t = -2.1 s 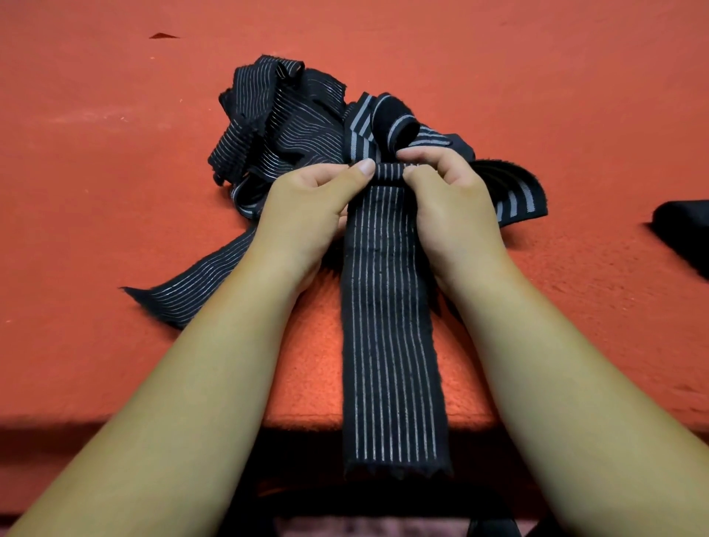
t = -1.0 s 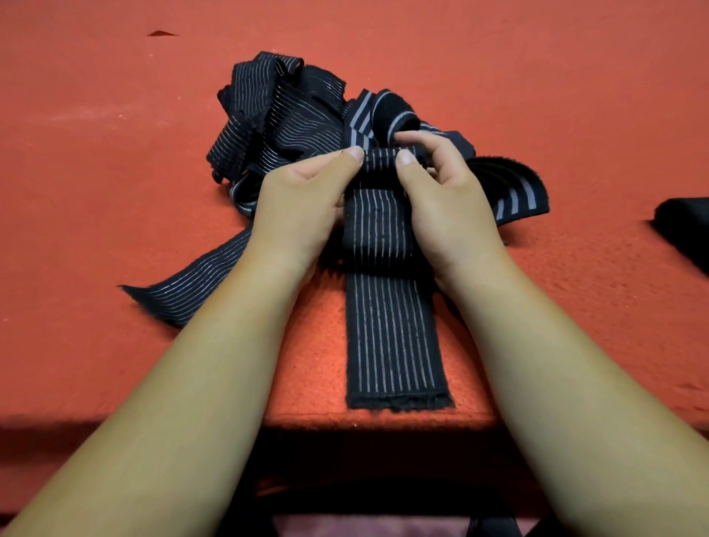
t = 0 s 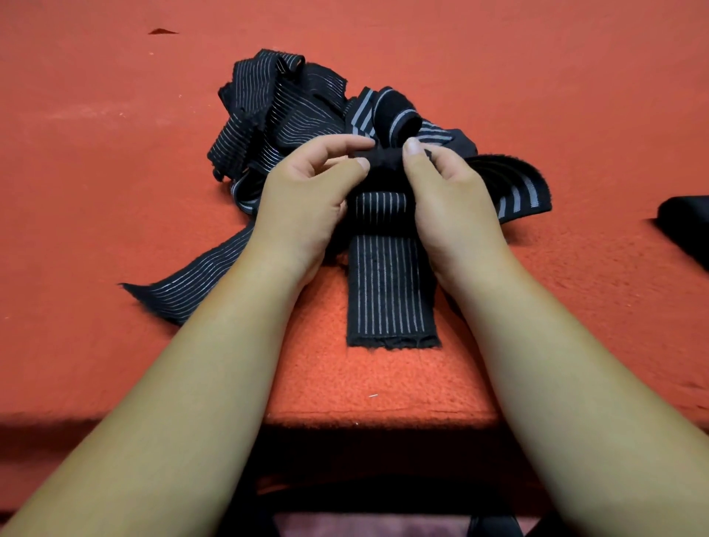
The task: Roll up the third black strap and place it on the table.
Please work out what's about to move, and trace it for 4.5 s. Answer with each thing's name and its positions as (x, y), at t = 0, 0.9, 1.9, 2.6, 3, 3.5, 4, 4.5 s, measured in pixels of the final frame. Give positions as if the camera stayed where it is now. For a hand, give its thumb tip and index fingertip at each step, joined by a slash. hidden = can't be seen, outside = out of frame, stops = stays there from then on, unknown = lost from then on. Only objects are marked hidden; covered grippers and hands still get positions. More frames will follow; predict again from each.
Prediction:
black strap with thin white stripes: (383, 205) (389, 191) (389, 183) (390, 188) (396, 185) (393, 176) (393, 167) (384, 179)
left hand: (364, 168)/(370, 149) (366, 186)/(371, 171) (390, 212)/(380, 177) (384, 226)/(386, 170) (377, 176)/(401, 156) (383, 194)/(390, 152) (392, 184)/(390, 129) (371, 131)/(392, 139)
right hand: (404, 144)/(391, 155) (408, 165)/(411, 134) (416, 154)/(421, 141) (419, 153)/(424, 135) (418, 163)/(426, 134) (412, 140)/(418, 127) (423, 137)/(412, 140) (406, 139)/(407, 130)

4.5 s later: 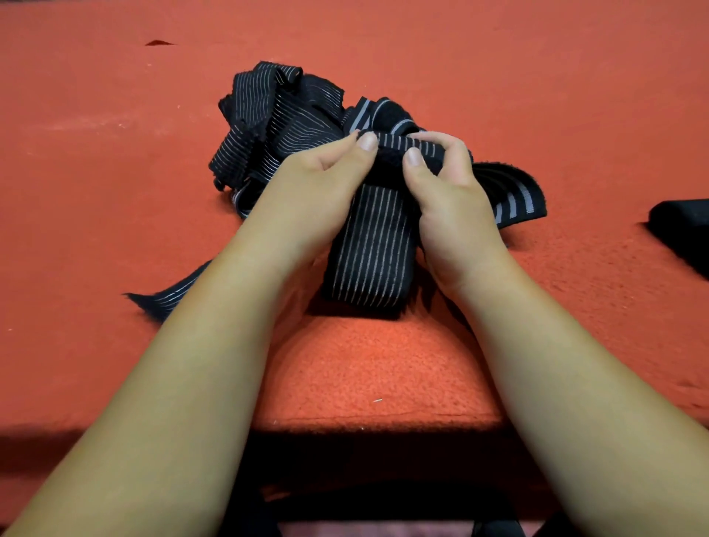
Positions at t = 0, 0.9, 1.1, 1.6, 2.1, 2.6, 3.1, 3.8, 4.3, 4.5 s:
black strap with thin white stripes: (385, 190) (379, 193) (383, 195) (388, 191) (393, 187) (401, 177) (488, 155) outside (696, 168) (672, 181)
left hand: (373, 146)/(393, 152) (362, 175)/(369, 168) (362, 185)/(371, 158) (367, 189)/(375, 168) (372, 185)/(376, 164) (383, 189)/(380, 162) (472, 175)/(474, 153) (686, 168)/(679, 158) (683, 181)/(663, 177) (669, 190)/(652, 188)
right hand: (406, 153)/(407, 143) (390, 186)/(390, 160) (399, 157)/(387, 170) (405, 158)/(389, 165) (408, 151)/(393, 158) (420, 159)/(408, 154) (520, 145)/(514, 120) outside outside outside

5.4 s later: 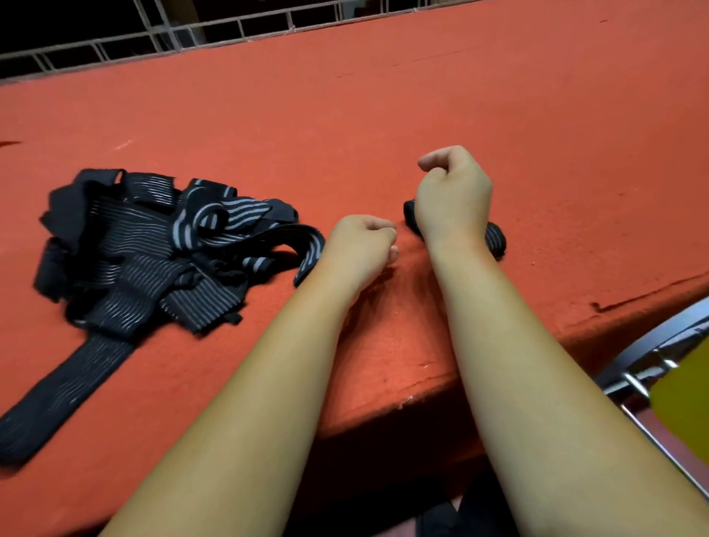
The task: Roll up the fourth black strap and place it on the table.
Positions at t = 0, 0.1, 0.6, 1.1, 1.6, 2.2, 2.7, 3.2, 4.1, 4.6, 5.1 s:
black strap with thin white stripes: (127, 301) (127, 301) (127, 301) (160, 275) (185, 310) (225, 294) (241, 286) (224, 293) (270, 315) (258, 301) (272, 291)
left hand: (386, 237)/(401, 237) (353, 237)/(373, 232) (153, 302)/(163, 285) (136, 312)/(111, 294) (133, 341)/(141, 335) (139, 294)/(123, 236) (92, 276)/(91, 254) (101, 266)/(106, 275) (178, 331)/(187, 356) (169, 313)/(179, 282) (185, 292)/(194, 274)
right hand: (445, 183)/(421, 166) (410, 186)/(384, 175) (202, 269)/(181, 274) (157, 270)/(155, 297) (155, 256)/(181, 247) (153, 248)/(149, 259) (145, 240)/(167, 256) (143, 260)/(156, 276) (241, 226)/(244, 239) (227, 235)/(215, 239) (223, 240)/(214, 243)

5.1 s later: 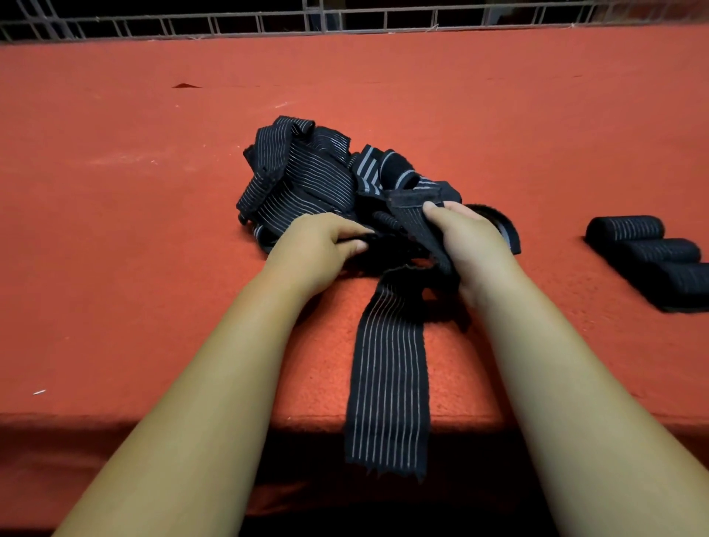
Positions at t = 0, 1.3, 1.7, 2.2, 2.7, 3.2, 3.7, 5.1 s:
black strap with thin white stripes: (421, 271) (382, 294) (385, 289) (385, 289) (384, 258) (433, 91) (413, 321) (368, 308)
left hand: (363, 247)/(373, 233) (334, 206)/(340, 216) (350, 193)/(360, 206) (361, 186)/(375, 201) (349, 122)/(367, 133) unknown
right hand: (423, 206)/(409, 208) (375, 235)/(366, 247) (385, 213)/(368, 219) (388, 213)/(372, 220) (399, 138)/(390, 146) unknown

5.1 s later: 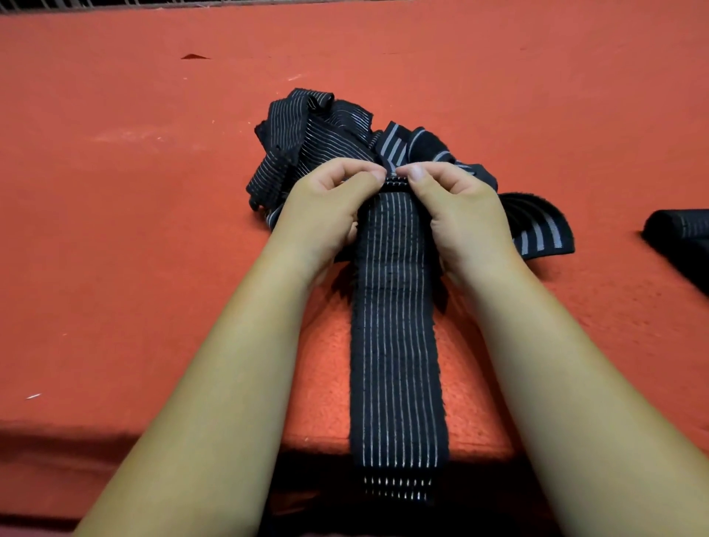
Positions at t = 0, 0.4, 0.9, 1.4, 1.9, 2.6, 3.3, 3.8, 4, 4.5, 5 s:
black strap with thin white stripes: (395, 310) (396, 312) (399, 313) (396, 310) (400, 311) (398, 308) (403, 303) (407, 290) (405, 274) (407, 259) (403, 250)
left hand: (379, 184)/(385, 178) (378, 194)/(381, 179) (381, 204)/(389, 191) (377, 197)/(390, 178) (388, 176)/(382, 204) (373, 190)/(394, 185) (384, 196)/(397, 174) (403, 173)/(405, 200) (389, 195)/(404, 181) (391, 182)/(409, 180) (389, 176)/(406, 186)
right hand: (413, 173)/(400, 176) (414, 181)/(408, 176) (416, 182)/(409, 182) (420, 175)/(409, 187) (426, 190)/(410, 179) (431, 173)/(404, 210) (435, 161)/(406, 184) (439, 187)/(424, 160) (432, 184)/(414, 184) (443, 180)/(425, 167) (431, 179)/(421, 165)

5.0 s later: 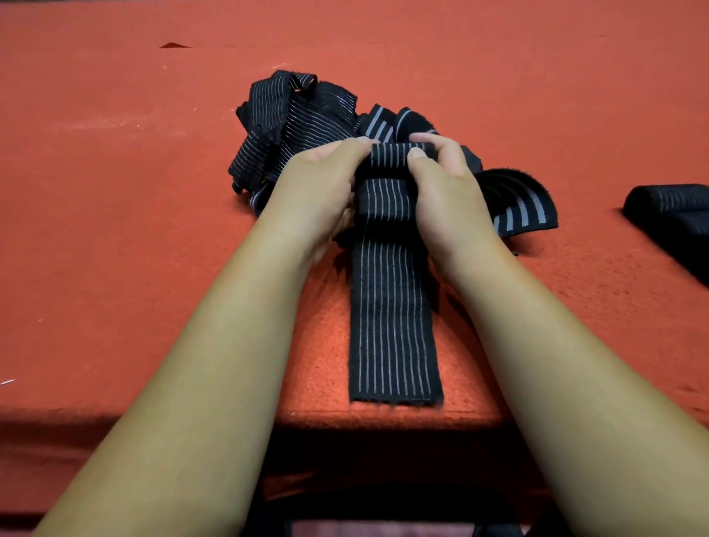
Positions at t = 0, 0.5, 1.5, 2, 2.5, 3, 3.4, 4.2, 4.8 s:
black strap with thin white stripes: (388, 227) (389, 218) (389, 211) (389, 208) (384, 208) (385, 205) (385, 202) (382, 196) (385, 189)
left hand: (372, 150)/(389, 161) (368, 177)/(381, 150) (372, 172)/(388, 142) (378, 177)/(387, 168) (377, 157)/(388, 177) (373, 176)/(384, 165) (379, 171)/(386, 181) (367, 155)/(381, 176) (376, 158)/(388, 150)
right hand: (414, 154)/(404, 140) (416, 141)/(397, 164) (420, 145)/(398, 162) (417, 166)/(399, 154) (412, 167)/(395, 156) (410, 158)/(393, 166) (413, 169)/(391, 158) (399, 174)/(390, 157) (411, 152)/(381, 179)

